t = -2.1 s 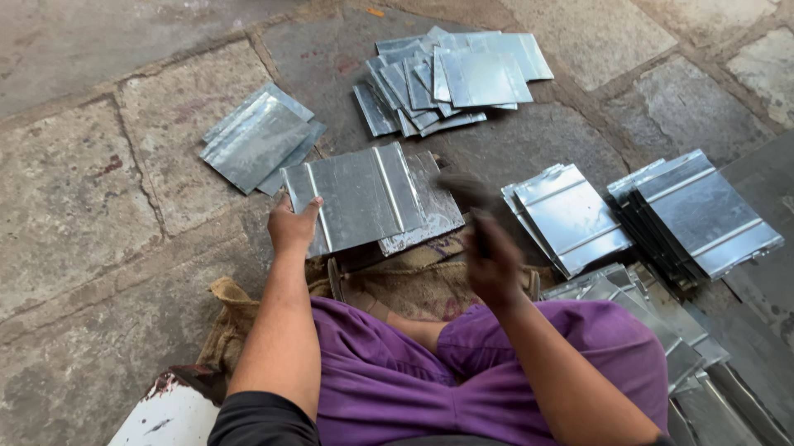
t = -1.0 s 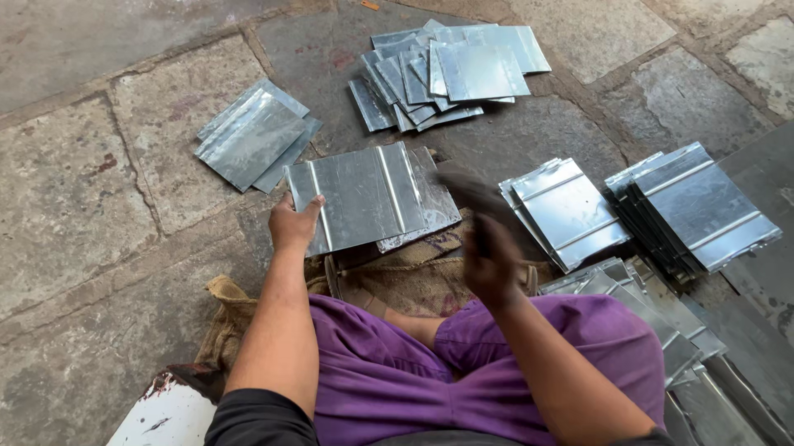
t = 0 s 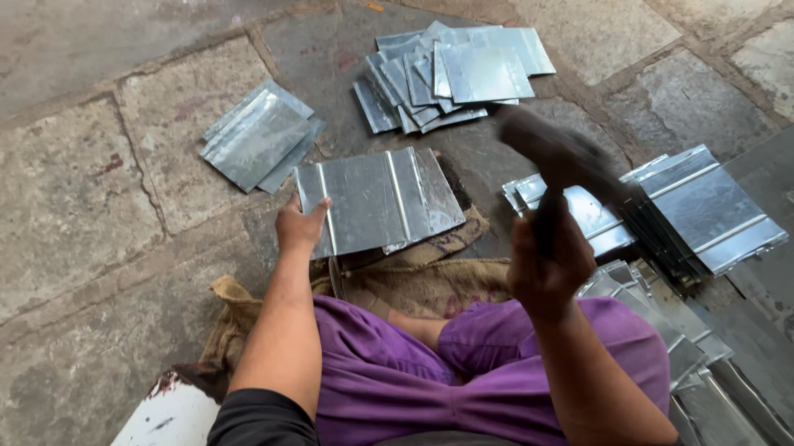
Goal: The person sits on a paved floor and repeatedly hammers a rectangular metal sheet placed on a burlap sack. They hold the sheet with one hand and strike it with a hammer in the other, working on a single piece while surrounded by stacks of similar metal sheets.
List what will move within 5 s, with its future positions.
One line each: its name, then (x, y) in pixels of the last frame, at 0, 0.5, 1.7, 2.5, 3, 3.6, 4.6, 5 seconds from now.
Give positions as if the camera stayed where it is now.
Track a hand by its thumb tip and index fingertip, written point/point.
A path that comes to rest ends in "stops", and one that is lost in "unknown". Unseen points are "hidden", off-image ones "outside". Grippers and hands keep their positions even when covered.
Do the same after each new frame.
dark hammer: (551, 192) (514, 189) (539, 183) (488, 217) (546, 213) (537, 216) (514, 179) (446, 202)
left hand: (328, 201)/(310, 199) (330, 203)/(313, 199) (329, 203)/(312, 201) (328, 205)/(315, 205) (334, 206)/(286, 188) stops
right hand: (519, 229)/(541, 200) (502, 221)/(513, 195) (515, 222)/(524, 197) (477, 234)/(482, 213) (500, 226)/(516, 201) (501, 229)/(515, 210) (503, 217)/(507, 200) (452, 230)/(460, 203)

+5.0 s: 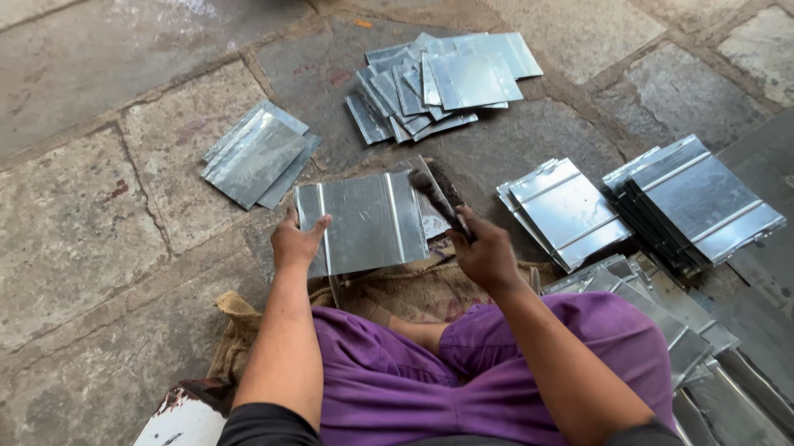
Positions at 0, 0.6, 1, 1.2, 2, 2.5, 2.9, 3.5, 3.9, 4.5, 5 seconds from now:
ridged rectangular metal sheet: (362, 224) (367, 226) (365, 223) (368, 227) (368, 228) (369, 227) (371, 233) (367, 232) (367, 229) (360, 214) (357, 198)
dark hammer: (443, 206) (455, 201) (442, 205) (459, 190) (515, 183) (502, 164) (450, 198) (455, 178) (446, 193) (464, 204) (469, 220)
left hand: (334, 216)/(289, 202) (339, 217)/(293, 201) (334, 216)/(293, 205) (338, 218)/(294, 201) (336, 219)/(295, 206) (338, 217)/(296, 208) (340, 221)/(299, 205) (338, 222)/(296, 208) (338, 222)/(298, 209) (324, 211)/(297, 220) (322, 199)/(288, 205)
right hand: (450, 233)/(457, 206) (461, 228)/(466, 209) (458, 226)/(460, 210) (462, 222)/(467, 203) (499, 221)/(498, 200) (495, 207)/(499, 191) (456, 218)/(460, 203) (460, 210)/(464, 198) (454, 213)/(457, 206) (461, 223)/(474, 223) (473, 232)/(474, 252)

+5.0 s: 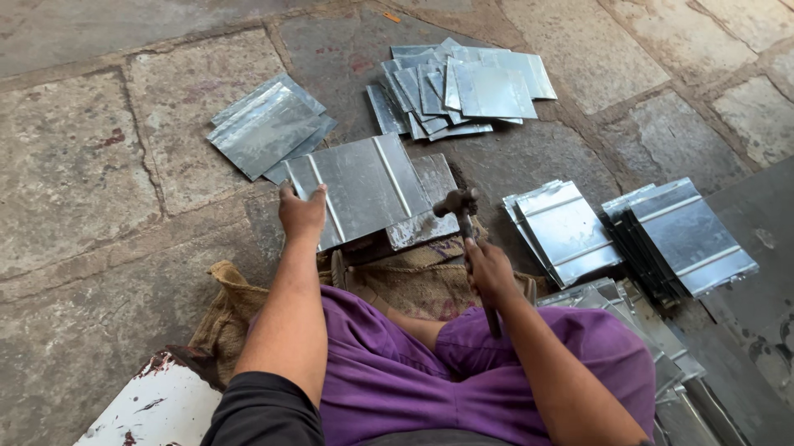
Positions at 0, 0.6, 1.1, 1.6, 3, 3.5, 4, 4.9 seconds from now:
ridged rectangular metal sheet: (357, 192) (364, 191) (363, 191) (365, 193) (371, 194) (371, 196) (372, 194) (377, 200)
dark hammer: (466, 230) (438, 236) (495, 239) (675, 353) (512, 251) (707, 347) (665, 240) (495, 244)
left hand: (324, 186)/(285, 187) (329, 188)/(297, 189) (328, 186)/(287, 184) (331, 186)/(292, 182) (337, 187)/(294, 180) (337, 191)/(305, 186) (339, 190)/(302, 186) (345, 191)/(306, 185)
right hand: (469, 243)/(467, 262) (453, 248)/(454, 268) (484, 262)/(476, 253) (574, 284)/(557, 270) (518, 258)/(519, 257) (642, 325)/(604, 289) (591, 264)/(572, 259) (484, 279)/(478, 269)

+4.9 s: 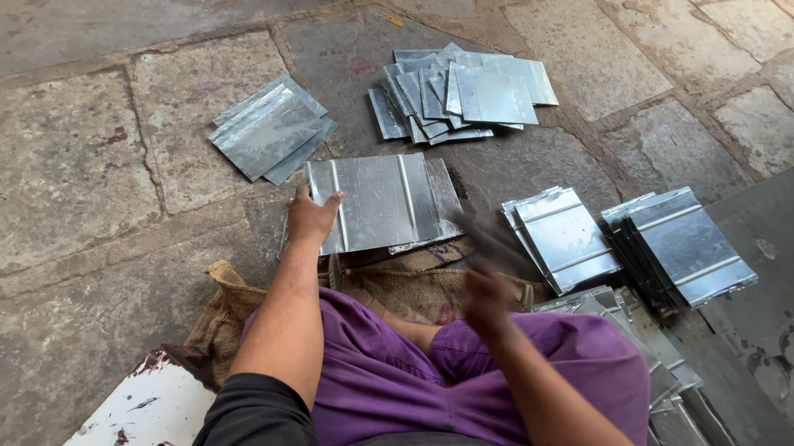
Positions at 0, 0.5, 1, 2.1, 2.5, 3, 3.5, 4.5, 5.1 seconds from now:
dark hammer: (490, 248) (689, 374) (683, 253) (471, 201) (502, 247) (668, 310) (617, 212) (443, 221) (443, 224)
right hand: (480, 283)/(474, 273) (564, 301)/(544, 290) (601, 283)/(568, 256) (479, 239)/(475, 254) (481, 265)/(473, 265) (568, 285)/(557, 265) (557, 259)/(543, 250) (461, 250)/(457, 255) (459, 256)/(456, 253)

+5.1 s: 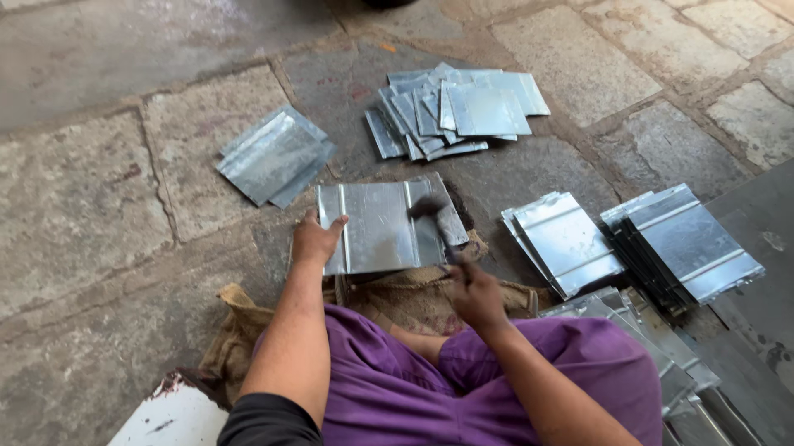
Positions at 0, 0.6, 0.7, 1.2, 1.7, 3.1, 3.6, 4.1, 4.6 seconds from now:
ridged rectangular metal sheet: (381, 227) (379, 227) (380, 229) (380, 226) (379, 230) (380, 232) (383, 236) (381, 237) (379, 244)
dark hammer: (444, 233) (437, 236) (460, 214) (438, 234) (623, 282) (441, 228) (621, 274) (675, 174) (488, 171)
right hand: (461, 264)/(459, 260) (462, 261)/(462, 254) (470, 251)/(471, 242) (463, 262)/(461, 252) (527, 268)/(523, 259) (465, 253)/(464, 251) (524, 256)/(521, 235) (568, 231)/(571, 207) (498, 221)/(492, 224)

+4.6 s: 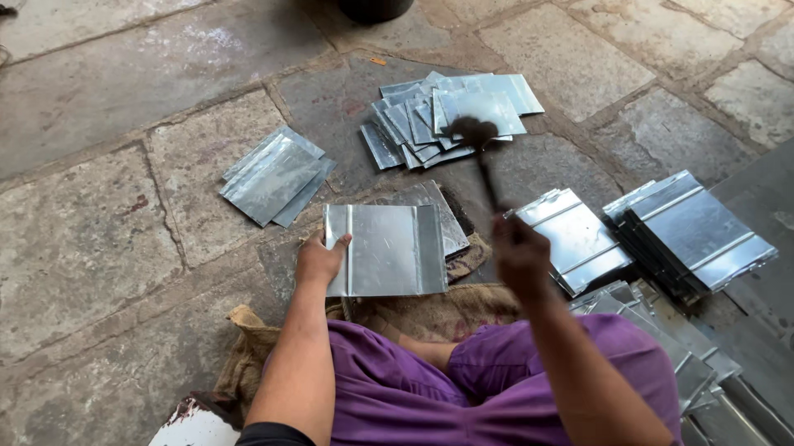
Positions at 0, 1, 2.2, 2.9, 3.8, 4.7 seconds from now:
ridged rectangular metal sheet: (385, 250) (386, 253) (383, 257) (379, 215) (389, 235) (425, 258)
dark hammer: (484, 171) (484, 223) (448, 220) (526, 175) (452, 247) (453, 243)
left hand: (350, 235)/(326, 234) (350, 238)/(325, 235) (348, 242)/(329, 241) (341, 239)/(343, 230) (351, 234)/(350, 224) (502, 437)/(524, 420)
right hand: (497, 220)/(493, 223) (481, 259)/(475, 243) (461, 245)/(463, 245) (521, 222)/(505, 218) (455, 258)/(456, 260) (447, 262)/(457, 260)

